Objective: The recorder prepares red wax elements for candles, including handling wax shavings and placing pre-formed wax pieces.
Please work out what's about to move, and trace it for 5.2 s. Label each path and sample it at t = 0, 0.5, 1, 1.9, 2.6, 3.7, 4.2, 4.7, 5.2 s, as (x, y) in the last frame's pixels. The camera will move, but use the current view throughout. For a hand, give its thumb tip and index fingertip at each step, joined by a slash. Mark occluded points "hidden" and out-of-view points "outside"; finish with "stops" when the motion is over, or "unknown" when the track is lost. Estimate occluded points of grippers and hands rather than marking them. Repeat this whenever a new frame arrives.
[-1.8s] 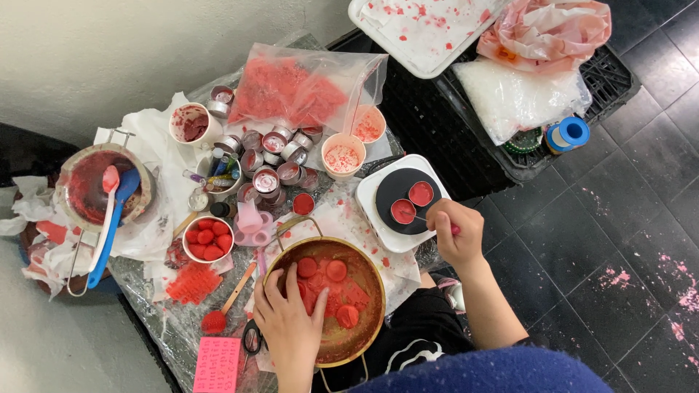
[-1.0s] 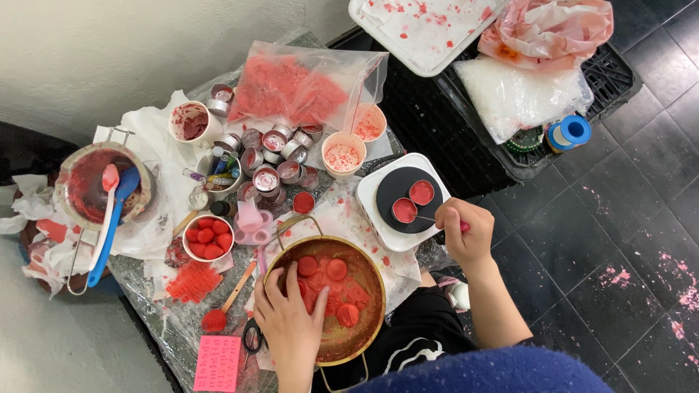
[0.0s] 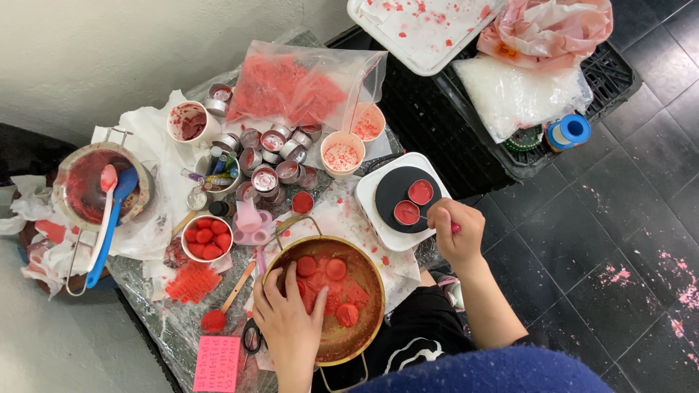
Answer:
pink-handled metal pick: (443, 224) (440, 218) (463, 206) (460, 210) (462, 206) (459, 213) (464, 207) (455, 208) (451, 206)
right hand: (439, 205)/(432, 219) (433, 200)/(429, 211) (474, 188)/(458, 206) (468, 191)/(453, 210) (469, 188)/(457, 206) (464, 194)/(451, 213) (476, 188)/(458, 207) (460, 188)/(447, 205) (452, 186)/(443, 206)

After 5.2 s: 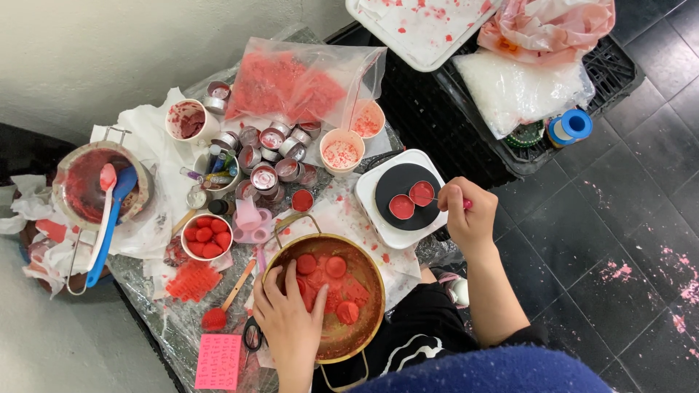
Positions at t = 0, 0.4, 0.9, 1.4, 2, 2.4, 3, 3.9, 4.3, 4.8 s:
pink-handled metal pick: (452, 201) (455, 203) (455, 198) (451, 200) (462, 199) (459, 203) (444, 217) (445, 210) (446, 216) (443, 217)
right hand: (453, 181)/(443, 201) (458, 182)/(445, 202) (458, 177)/(445, 195) (452, 181)/(440, 198) (469, 178)/(455, 199) (464, 184)/(451, 202) (441, 197)/(434, 214) (445, 193)/(435, 208) (447, 197)/(438, 216) (440, 197)/(435, 216)

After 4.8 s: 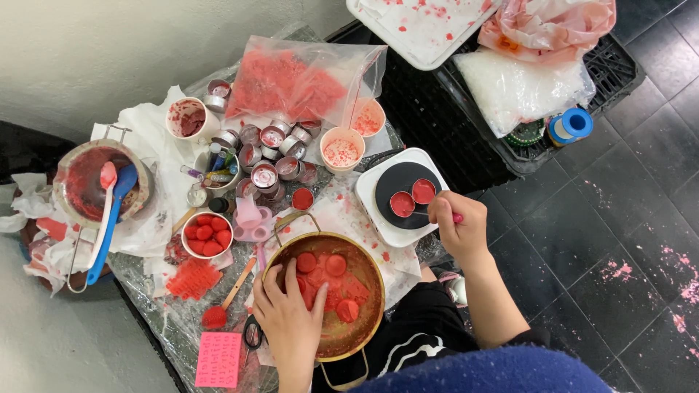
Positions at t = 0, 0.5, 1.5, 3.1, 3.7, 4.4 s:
right hand: (440, 196)/(435, 215) (436, 197)/(433, 216) (436, 192)/(425, 206) (434, 196)/(425, 210) (434, 188)/(424, 203) (442, 189)/(434, 207)

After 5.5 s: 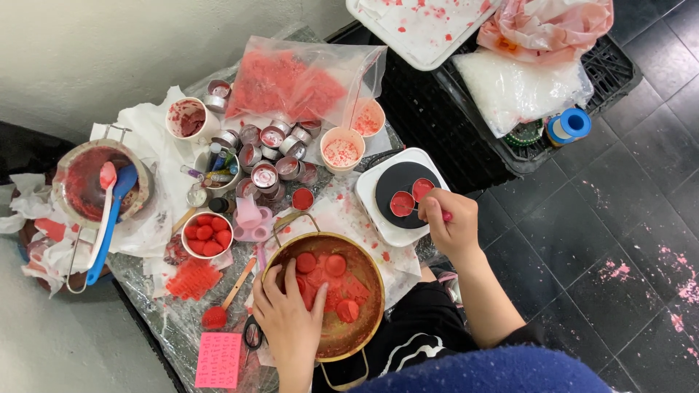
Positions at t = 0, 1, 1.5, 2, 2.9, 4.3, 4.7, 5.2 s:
pink-handled metal pick: (435, 213) (434, 214) (433, 211) (435, 207) (444, 204) (443, 206) (446, 209) (457, 207)
right hand: (429, 194)/(423, 211) (428, 196)/(424, 211) (428, 193)/(422, 208) (432, 189)/(423, 203) (445, 185)/(434, 201) (444, 187)/(432, 203) (448, 188)/(436, 207) (465, 186)/(448, 205)

